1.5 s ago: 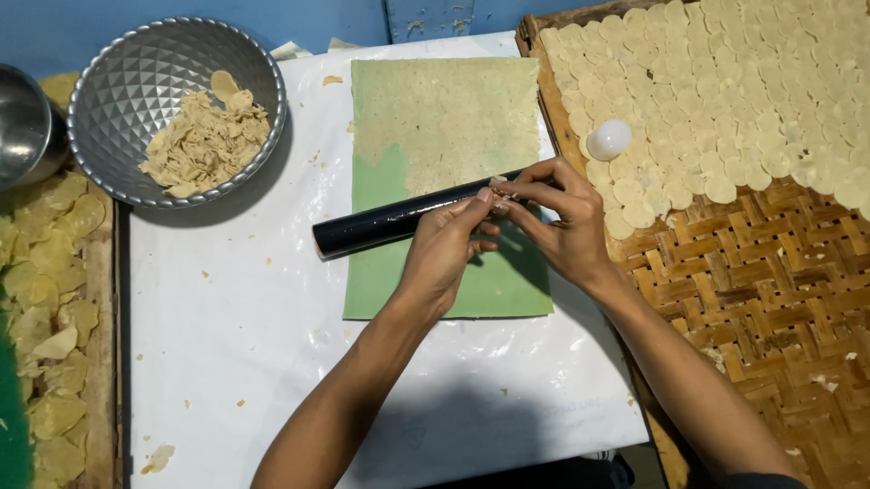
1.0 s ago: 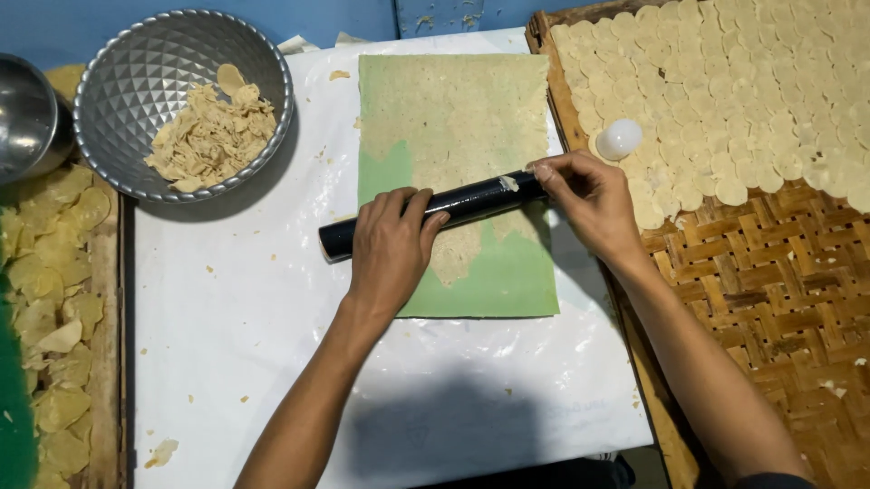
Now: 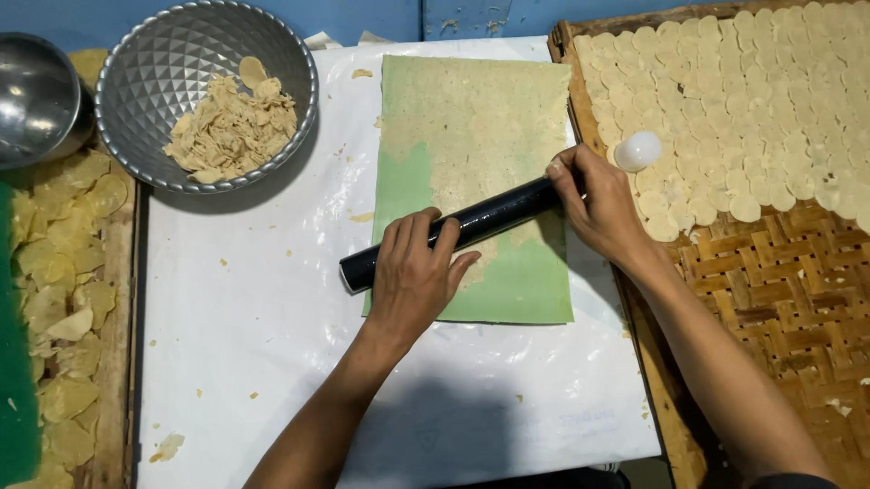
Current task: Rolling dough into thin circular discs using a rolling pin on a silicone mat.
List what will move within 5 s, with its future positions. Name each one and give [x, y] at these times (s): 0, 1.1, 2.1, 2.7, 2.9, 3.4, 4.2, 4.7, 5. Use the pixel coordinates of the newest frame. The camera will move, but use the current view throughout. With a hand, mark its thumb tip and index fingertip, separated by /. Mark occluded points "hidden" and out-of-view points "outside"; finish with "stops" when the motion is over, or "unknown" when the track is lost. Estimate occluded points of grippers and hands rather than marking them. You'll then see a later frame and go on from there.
black rolling pin: [459, 228] [428, 198] [429, 201] [427, 202] [428, 203] [428, 205] [431, 201] [440, 200] [443, 203]
small dough scrap: [555, 167] [500, 216] [500, 215] [496, 220] [492, 215] [501, 210] [498, 213] [490, 223] [490, 223]
left hand: [477, 252]/[452, 225] [434, 217]/[411, 199] [434, 219]/[412, 203] [433, 220]/[411, 203] [434, 222]/[412, 204] [433, 223]/[412, 205] [436, 219]/[414, 202] [441, 224]/[421, 194] [433, 226]/[435, 185]
right hand: [550, 166]/[553, 171] [504, 219]/[504, 210] [499, 218]/[500, 212] [501, 227]/[497, 220] [502, 216]/[502, 211] [515, 208]/[505, 200] [514, 214]/[504, 204] [544, 186]/[540, 162] [506, 137]/[502, 120]

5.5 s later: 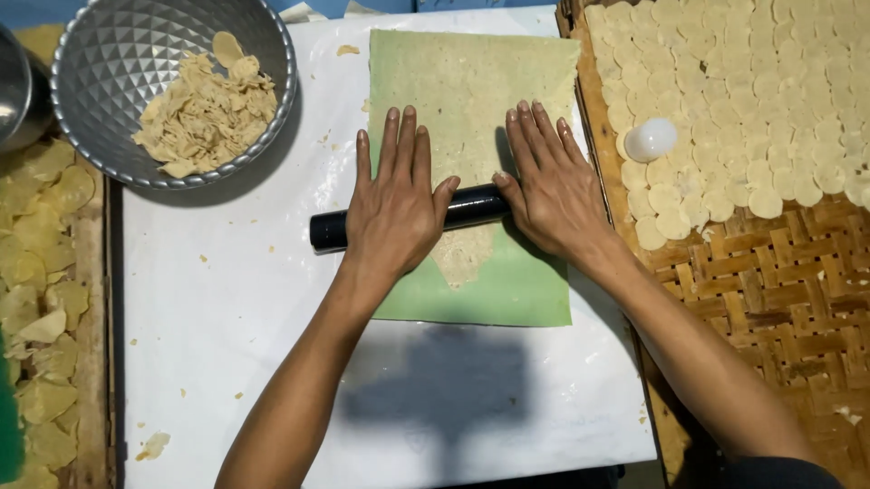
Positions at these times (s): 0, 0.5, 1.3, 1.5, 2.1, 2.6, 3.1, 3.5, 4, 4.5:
black rolling pin: [446, 212] [464, 259] [460, 198] [457, 210] [469, 275] [460, 264] [403, 209] stops
light green mat with rolled dough: [470, 177] [470, 177] [476, 200] [473, 200] [473, 200] [473, 196] [472, 206] stops
left hand: [460, 178]/[424, 132] [475, 309]/[464, 245] [448, 218]/[452, 180] [464, 206]/[449, 164] [472, 300]/[442, 236] [394, 270]/[422, 239] [383, 237]/[371, 203] [386, 232]/[368, 198] stops
right hand: [493, 172]/[508, 115] [520, 306]/[531, 239] [485, 353]/[483, 340] [507, 236]/[498, 203] [479, 292]/[494, 226] [504, 328]/[468, 314] [389, 207]/[372, 174] [259, 71]/[239, 64] [276, 47]/[278, 36] [286, 57]/[284, 42]

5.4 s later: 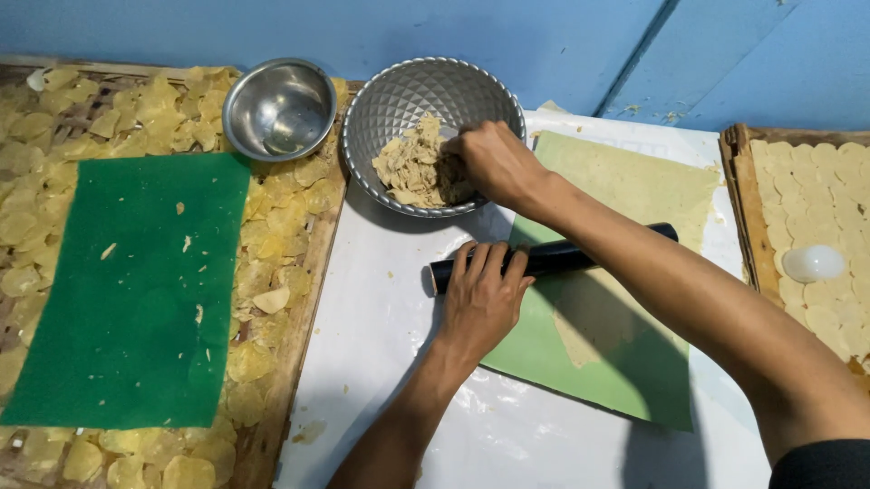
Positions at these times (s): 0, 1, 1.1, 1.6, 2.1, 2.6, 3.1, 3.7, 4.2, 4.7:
black rolling pin: [553, 257] [552, 264] [551, 264] [557, 260] [552, 262] [554, 265] [575, 282] [582, 271] [587, 284] [618, 258]
strip of dough: hidden [543, 134] [593, 154] [770, 289] [748, 300] [758, 298] [729, 310] stops
left hand: [532, 276]/[521, 255] [530, 285]/[526, 248] [524, 289]/[521, 248] [535, 285]/[522, 251] [530, 287]/[519, 254] [530, 291]/[521, 258] [547, 306]/[542, 268] [563, 266]/[553, 226] [568, 299]/[567, 250] [585, 275]/[602, 236]
right hand: [464, 166]/[461, 169] [527, 140]/[518, 137] [565, 146]/[562, 172] [730, 303]/[722, 275] [695, 326]/[687, 312] [689, 334]/[688, 298] [765, 287]/[751, 270] [653, 255]/[663, 217] [664, 279]/[684, 225] [744, 229]/[749, 187]

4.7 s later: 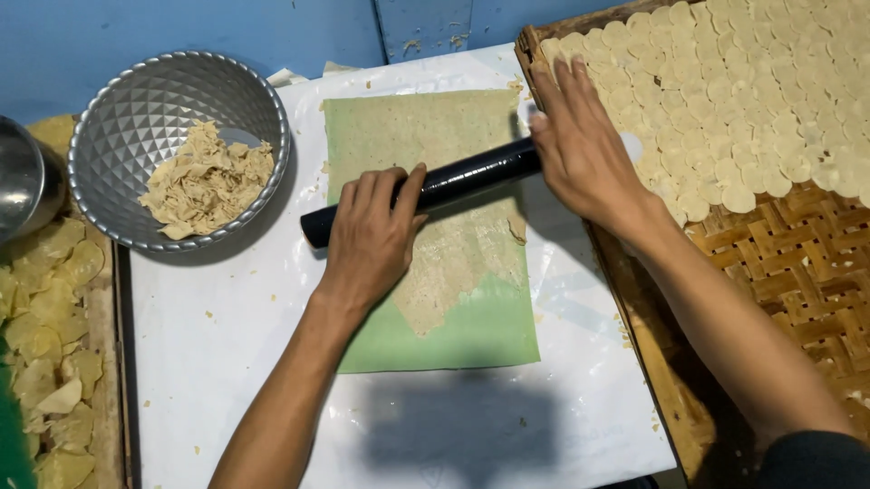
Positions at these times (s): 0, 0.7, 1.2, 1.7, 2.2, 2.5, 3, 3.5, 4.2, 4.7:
black rolling pin: [442, 186] [443, 212] [450, 220] [449, 201] [450, 223] [456, 244] [471, 291] [450, 217] [461, 271] [469, 307]
left hand: [421, 213]/[419, 167] [442, 220]/[422, 188] [453, 244]/[434, 200] [460, 214]/[434, 176] [461, 252]/[442, 188] [457, 294]/[458, 238] [463, 311]/[468, 274] [453, 235]/[431, 204] [472, 340]/[461, 275] [474, 326]/[473, 282]
right hand: [538, 119]/[539, 69] [502, 173]/[506, 119] [483, 155]/[490, 107] [477, 156]/[495, 104] [497, 212]/[506, 156] [507, 263]/[515, 201] [587, 274]/[558, 246] [489, 159]/[497, 119] [534, 301]/[537, 236] [579, 313]/[558, 266]

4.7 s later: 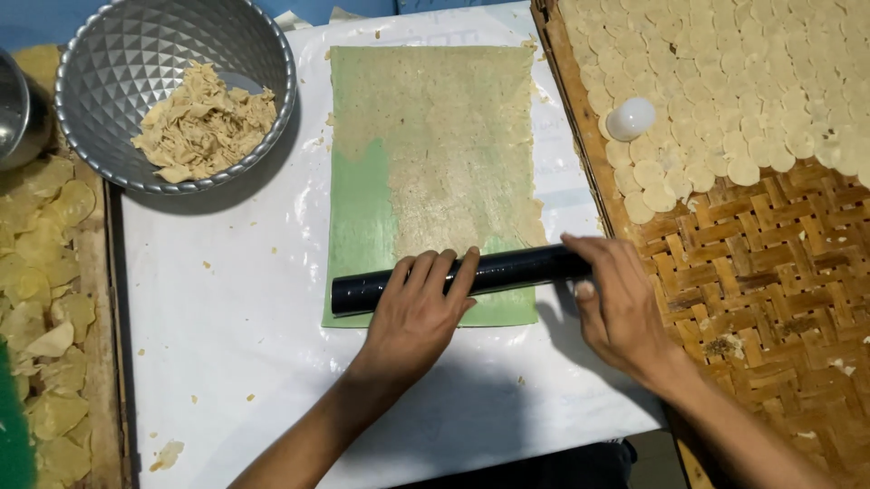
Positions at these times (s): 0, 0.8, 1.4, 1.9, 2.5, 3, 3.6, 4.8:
black rolling pin: [469, 276] [445, 201] [462, 268] [446, 210] [444, 222] [469, 281] [450, 239] [464, 336]
left hand: [472, 295]/[476, 251] [461, 204]/[430, 145] [490, 336]/[473, 285] [458, 229]/[455, 180] [476, 252]/[441, 182] [481, 323]/[468, 270] [448, 257]/[446, 220] [495, 403]/[488, 363]
right hand: [583, 289]/[564, 240] [498, 167]/[512, 105] [551, 323]/[552, 263] [520, 133]/[520, 102] [503, 217]/[521, 147] [549, 336]/[570, 262] [533, 238]/[529, 201] [587, 245]/[583, 221]

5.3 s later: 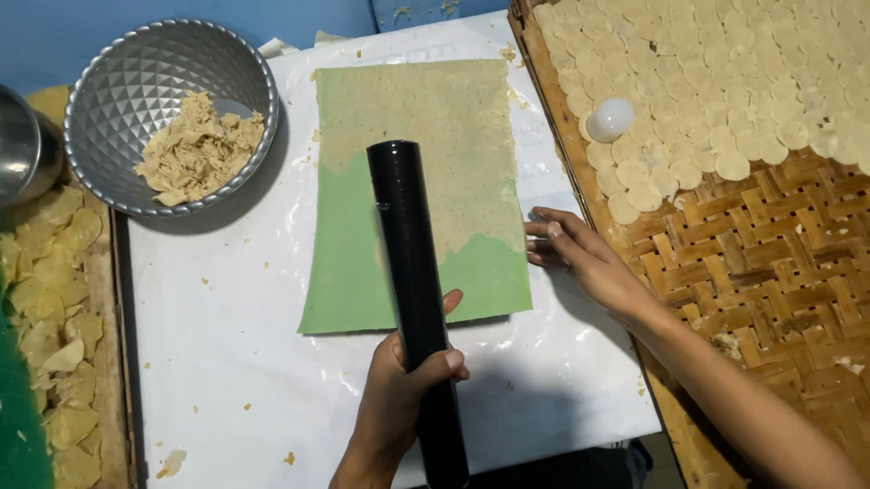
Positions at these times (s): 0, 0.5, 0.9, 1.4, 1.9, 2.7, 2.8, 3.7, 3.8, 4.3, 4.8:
black rolling pin: [421, 315] [424, 319] [426, 312] [384, 340] [368, 344] [400, 261] [397, 254] [416, 250] [422, 252] [411, 248] [432, 297]
light green mat with rolled dough: [419, 194] [426, 201] [426, 203] [402, 200] stops
strip of dough: hidden hidden hidden [531, 246] [472, 254] [464, 261] [461, 259] [459, 257] [459, 257] [459, 257] hidden
left hand: [456, 358]/[460, 305] [462, 363]/[467, 373] [470, 365]/[477, 306] [422, 385]/[427, 336] [406, 381]/[412, 341] [407, 301]/[379, 276] [404, 299]/[376, 272] [428, 267]/[409, 230] [430, 274]/[421, 233] [444, 247]/[410, 188] [472, 381]/[446, 308]
right hand: [551, 229]/[530, 212] [521, 224]/[501, 212] [522, 234]/[512, 230] [543, 230]/[539, 225] [496, 242]/[492, 230] [489, 254]/[485, 235] [477, 252]/[479, 238] [499, 287]/[490, 274] [514, 265]/[505, 257] [467, 202]/[469, 154] [506, 335]/[506, 275]

